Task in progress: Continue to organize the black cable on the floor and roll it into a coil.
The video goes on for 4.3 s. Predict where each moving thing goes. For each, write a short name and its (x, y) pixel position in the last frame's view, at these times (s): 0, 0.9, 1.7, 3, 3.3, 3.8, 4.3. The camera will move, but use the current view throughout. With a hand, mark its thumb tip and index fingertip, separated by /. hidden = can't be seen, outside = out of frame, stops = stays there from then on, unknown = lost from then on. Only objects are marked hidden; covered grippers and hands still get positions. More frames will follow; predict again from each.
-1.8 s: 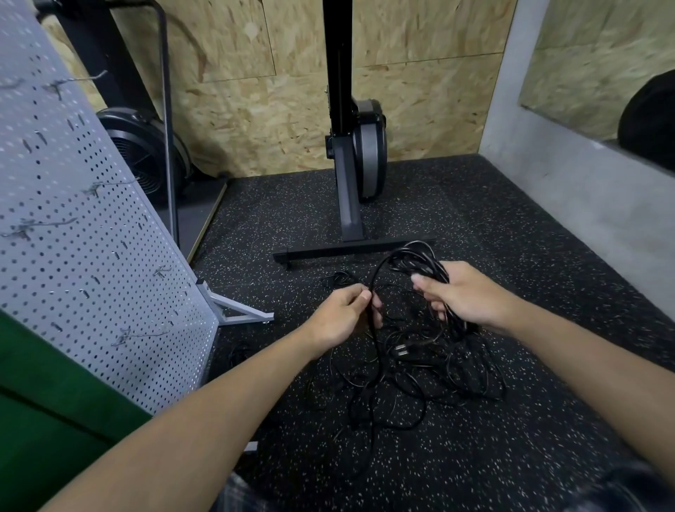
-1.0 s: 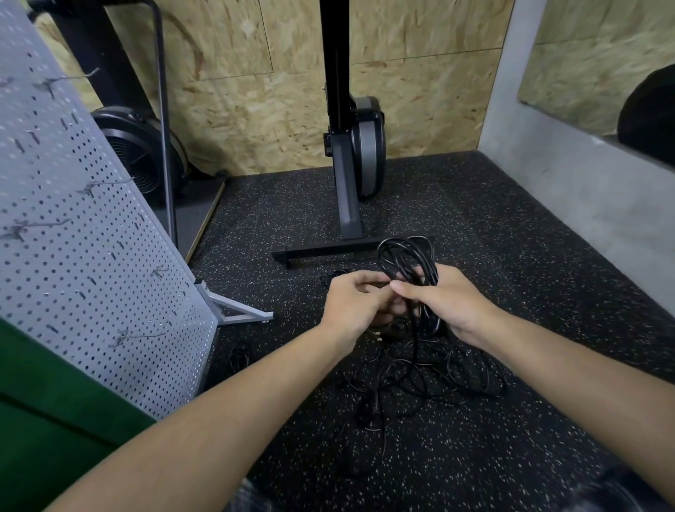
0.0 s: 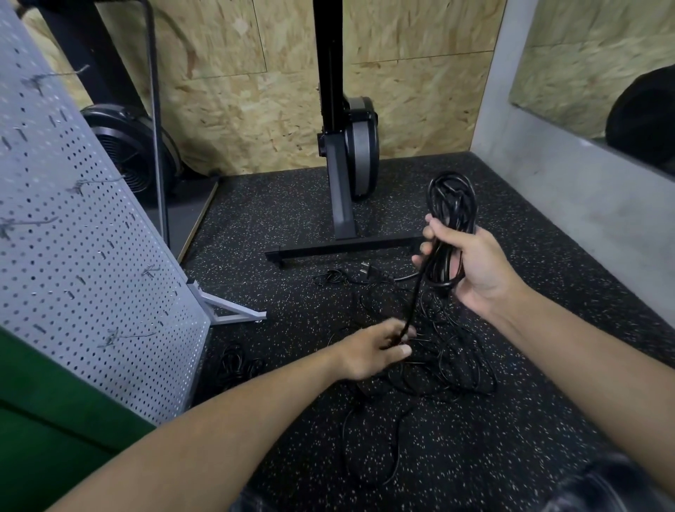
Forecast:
long black power cable: (448, 232) (412, 284) (416, 306) (421, 258) (407, 248) (408, 230) (427, 219)
left hand: (408, 348)/(410, 338) (398, 283)/(380, 286) (396, 300)/(363, 302) (361, 255)/(368, 246) (374, 265)/(381, 248) (347, 287)/(337, 270) (367, 303)/(364, 315)
right hand: (425, 227)/(422, 223) (377, 281)/(385, 284) (398, 314)/(411, 325) (393, 252)/(445, 218) (370, 256)/(426, 216) (383, 242)/(412, 198) (410, 230)/(455, 161)

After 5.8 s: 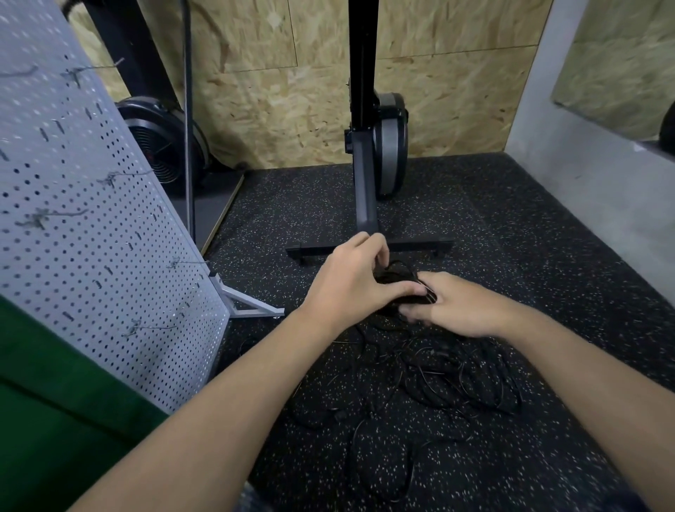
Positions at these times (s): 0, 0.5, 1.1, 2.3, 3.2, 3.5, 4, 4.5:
long black power cable: (413, 292) (421, 316) (437, 274) (435, 271) (483, 237) (478, 252) (431, 302) (423, 307)
left hand: (422, 286)/(381, 269) (393, 282)/(379, 284) (378, 304)/(385, 309) (423, 293)/(426, 283) (380, 323)/(373, 322) (404, 314)/(391, 312) (423, 299)/(387, 299) (413, 293)/(385, 278)
right hand: (395, 308)/(410, 305) (407, 324)/(403, 328) (425, 275)/(415, 271) (407, 266)/(412, 256) (454, 239)/(470, 230) (456, 260)/(477, 242) (392, 319)/(401, 292) (398, 316)/(408, 297)

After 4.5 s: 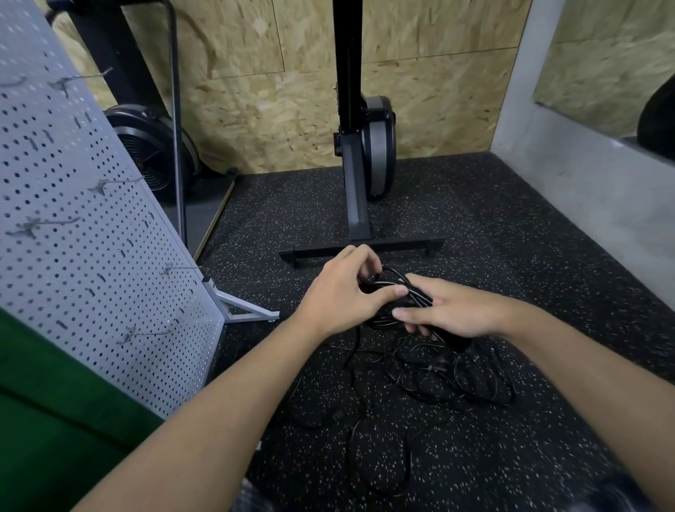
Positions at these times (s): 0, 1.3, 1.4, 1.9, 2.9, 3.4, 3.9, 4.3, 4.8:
long black power cable: (415, 302) (434, 257) (433, 260) (431, 256) (448, 268) (427, 295) (420, 314) (428, 312) (428, 293)
left hand: (404, 289)/(377, 275) (402, 283)/(417, 295) (406, 284)/(420, 303) (424, 296)/(412, 303) (411, 311)/(407, 314) (418, 299)/(390, 285) (413, 305)/(396, 283) (391, 295)/(371, 303) (372, 274)/(369, 303)
right hand: (391, 312)/(400, 293) (412, 258)/(424, 248) (406, 264)/(425, 246) (410, 268)/(419, 243) (441, 287)/(449, 256) (388, 296)/(396, 277) (403, 326)/(402, 316) (415, 337)/(399, 308) (408, 310)/(419, 307)

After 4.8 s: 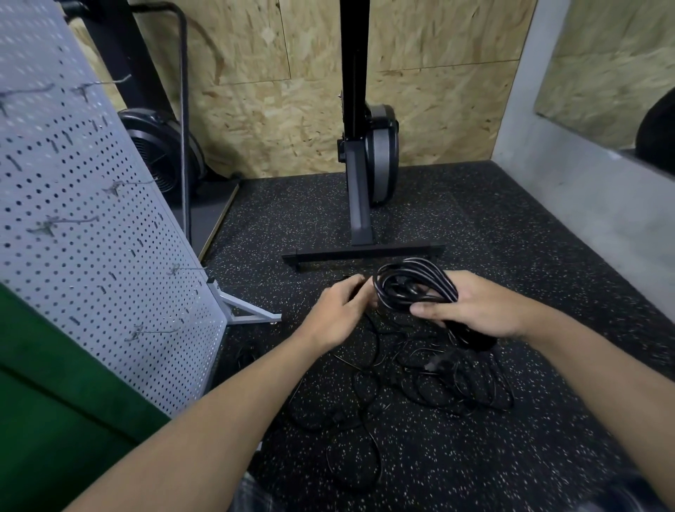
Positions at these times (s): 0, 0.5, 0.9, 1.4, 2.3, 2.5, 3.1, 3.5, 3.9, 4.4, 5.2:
long black power cable: (430, 296) (436, 266) (431, 272) (434, 265) (434, 279) (438, 294) (420, 317) (423, 313) (441, 296) (427, 290) (448, 270)
left hand: (376, 276)/(373, 305) (379, 277)/(397, 284) (407, 293)/(417, 294) (418, 308)/(411, 302) (413, 292)/(423, 281) (413, 289)/(418, 272) (424, 314)/(419, 299) (406, 307)/(381, 289) (375, 308)/(367, 314) (378, 271)/(378, 288) (417, 303)/(425, 290)
right hand: (411, 312)/(421, 308) (411, 268)/(423, 264) (405, 281)/(414, 266) (412, 282)/(435, 236) (421, 288)/(427, 229) (411, 275)/(415, 233) (389, 337)/(383, 292) (400, 330)/(384, 292) (420, 304)/(415, 285) (401, 293)/(398, 278) (404, 271)/(455, 238)

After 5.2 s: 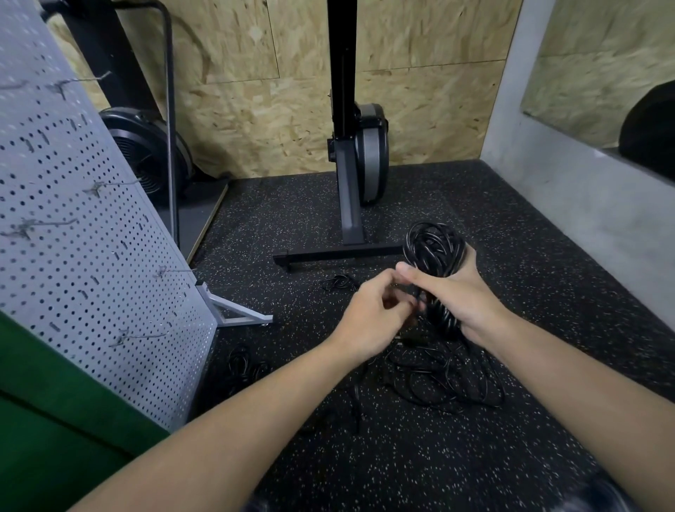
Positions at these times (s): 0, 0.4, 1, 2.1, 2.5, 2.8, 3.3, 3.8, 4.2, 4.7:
long black power cable: (438, 269) (448, 249) (436, 263) (410, 303) (424, 309) (427, 302) (415, 296) (428, 287) (417, 262) (411, 268)
left hand: (408, 302)/(415, 289) (423, 306)/(414, 308) (396, 300)/(407, 283) (408, 302)/(376, 279) (378, 297)/(366, 306) (358, 302)/(356, 316) (363, 253)/(357, 280) (349, 250)/(352, 256) (360, 258)/(373, 247) (384, 261)/(371, 265)
right hand: (394, 270)/(445, 237) (421, 260)/(450, 225) (429, 284)/(445, 216) (394, 326)/(388, 291) (401, 310)/(404, 307) (401, 300)/(404, 292) (387, 291)/(389, 285) (400, 280)/(403, 265) (388, 247)/(416, 234) (375, 292)/(390, 249)

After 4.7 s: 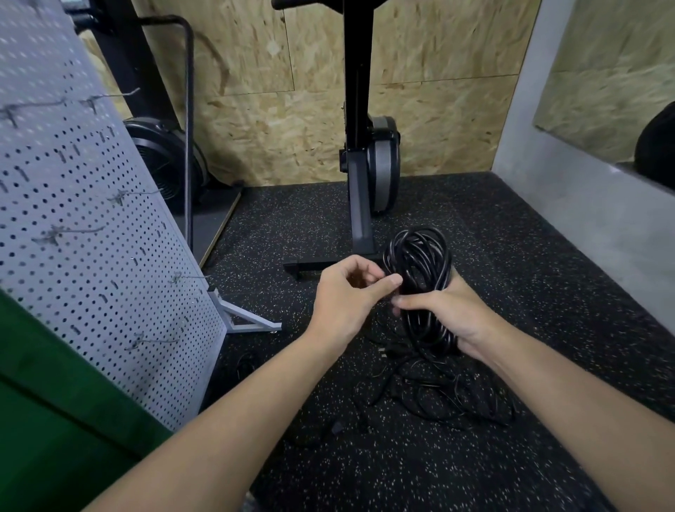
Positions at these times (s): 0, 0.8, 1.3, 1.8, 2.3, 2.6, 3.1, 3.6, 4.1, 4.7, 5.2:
long black power cable: (423, 283) (477, 256) (435, 287) (425, 309) (429, 312) (440, 287) (454, 283) (422, 296) (416, 302) (414, 300) (445, 275)
left hand: (396, 275)/(384, 279) (408, 355)/(398, 327) (413, 349)/(394, 327) (410, 347)/(404, 323) (408, 327)/(410, 316) (394, 306)/(378, 301) (364, 272)/(376, 278) (391, 263)/(399, 268) (389, 276)/(400, 263) (393, 263)/(381, 270) (384, 343)/(392, 352)
right hand: (387, 305)/(403, 263) (444, 273)/(471, 239) (427, 313)/(439, 246) (417, 337)/(411, 278) (420, 351)/(407, 295) (429, 318)/(425, 272) (436, 305)/(451, 261) (381, 328)/(413, 267) (376, 342)/(410, 258) (385, 324)/(405, 266) (412, 292)/(431, 257)

